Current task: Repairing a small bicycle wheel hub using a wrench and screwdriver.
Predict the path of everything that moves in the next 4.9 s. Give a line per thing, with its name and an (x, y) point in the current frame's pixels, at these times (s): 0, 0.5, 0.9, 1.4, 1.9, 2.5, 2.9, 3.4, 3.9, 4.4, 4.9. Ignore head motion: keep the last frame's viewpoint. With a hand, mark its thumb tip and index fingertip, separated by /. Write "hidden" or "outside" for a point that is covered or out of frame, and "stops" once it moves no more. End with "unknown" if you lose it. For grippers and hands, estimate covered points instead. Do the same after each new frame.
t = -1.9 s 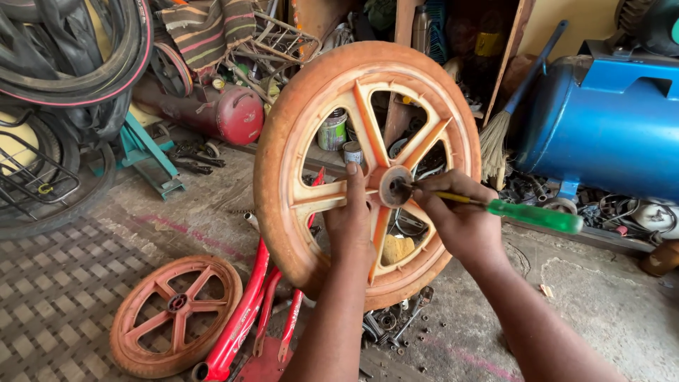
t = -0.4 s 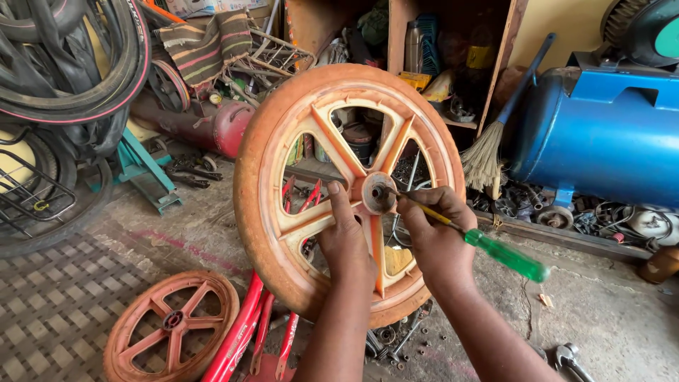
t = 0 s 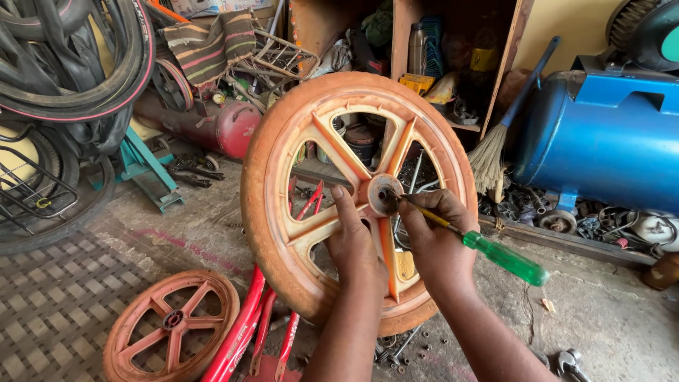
orange and cream bicycle wheel: (362, 204) (375, 208) (382, 210) (376, 202) (360, 202) (359, 195) (353, 177) (353, 190) (348, 191) (349, 191) (354, 189)
green-handled screwdriver: (472, 240) (486, 229) (498, 207) (465, 211) (487, 200) (489, 201) (478, 220) (475, 222) (515, 207) (487, 224) (497, 215)
left hand: (336, 189)/(362, 193) (342, 191)/(367, 189) (353, 183)/(368, 194) (385, 187)/(390, 201) (371, 186)/(372, 209) (368, 183)/(369, 206) (352, 182)/(359, 184) (353, 183)/(361, 191) (353, 183)/(359, 189) (349, 181)/(361, 190) (356, 182)/(363, 188)
right hand: (402, 204)/(407, 205) (409, 204)/(412, 201) (417, 213)/(420, 207) (414, 233)/(411, 233) (413, 215)/(419, 209) (412, 212)/(416, 210) (416, 204)/(408, 208) (423, 194)/(423, 197) (436, 193)/(436, 194) (418, 193)/(418, 192) (421, 189)/(421, 190)

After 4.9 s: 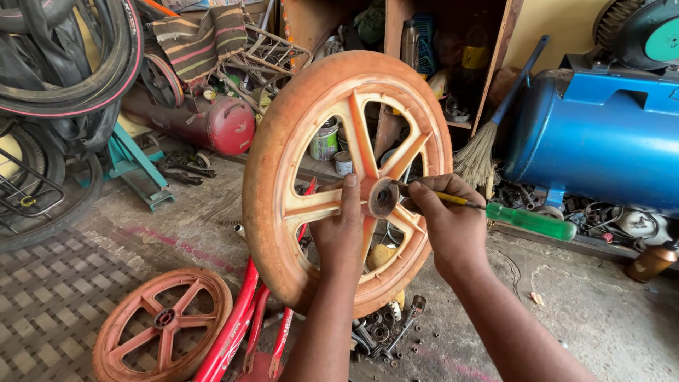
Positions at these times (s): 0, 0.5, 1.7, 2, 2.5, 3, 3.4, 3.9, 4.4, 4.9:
orange and cream bicycle wheel: (349, 186) (355, 187) (359, 190) (359, 189) (352, 191) (351, 193) (359, 196) (362, 195) (366, 193) (356, 198)
green-handled screwdriver: (490, 210) (496, 203) (470, 205) (483, 207) (474, 205) (474, 201) (475, 211) (473, 206) (474, 206) (559, 199)
left hand: (352, 179)/(358, 185) (358, 182)/(363, 187) (360, 182)/(365, 190) (355, 178)/(367, 193) (347, 179)/(360, 187) (343, 179)/(358, 184) (335, 180)/(345, 184) (334, 179)/(354, 188) (333, 180)/(352, 187) (354, 189)/(346, 203)
right hand: (415, 185)/(416, 186) (422, 183)/(422, 184) (393, 214)/(397, 209) (408, 203)/(408, 198) (398, 204)/(402, 201) (396, 211)/(399, 209) (401, 201)/(404, 199) (399, 208)/(402, 204) (400, 208)/(404, 205) (481, 186)/(480, 180)

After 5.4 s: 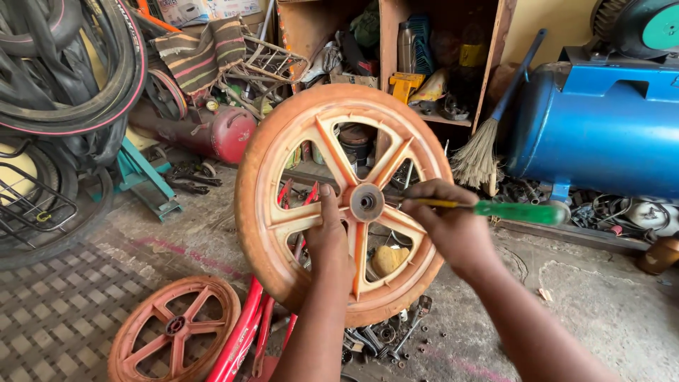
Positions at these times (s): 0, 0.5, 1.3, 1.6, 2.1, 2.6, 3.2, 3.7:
orange and cream bicycle wheel: (345, 205) (345, 189) (343, 188) (340, 185) (345, 188) (345, 191) (344, 191) (344, 213)
green-handled screwdriver: (480, 208) (461, 206) (466, 212) (453, 226) (459, 226) (461, 228) (459, 219) (497, 195)
left hand: (325, 190)/(335, 199) (337, 189)/(347, 187) (330, 190)/(340, 187) (328, 191)/(339, 191) (331, 193)/(340, 190) (329, 193)/(341, 191) (327, 194)/(337, 190) (364, 213)/(351, 203)
right hand: (407, 205)/(408, 199) (389, 206)/(393, 208) (392, 209)/(395, 210) (396, 208)/(391, 210) (396, 206)/(392, 208) (394, 207)/(393, 210) (390, 203)/(391, 207) (468, 147)/(423, 161)

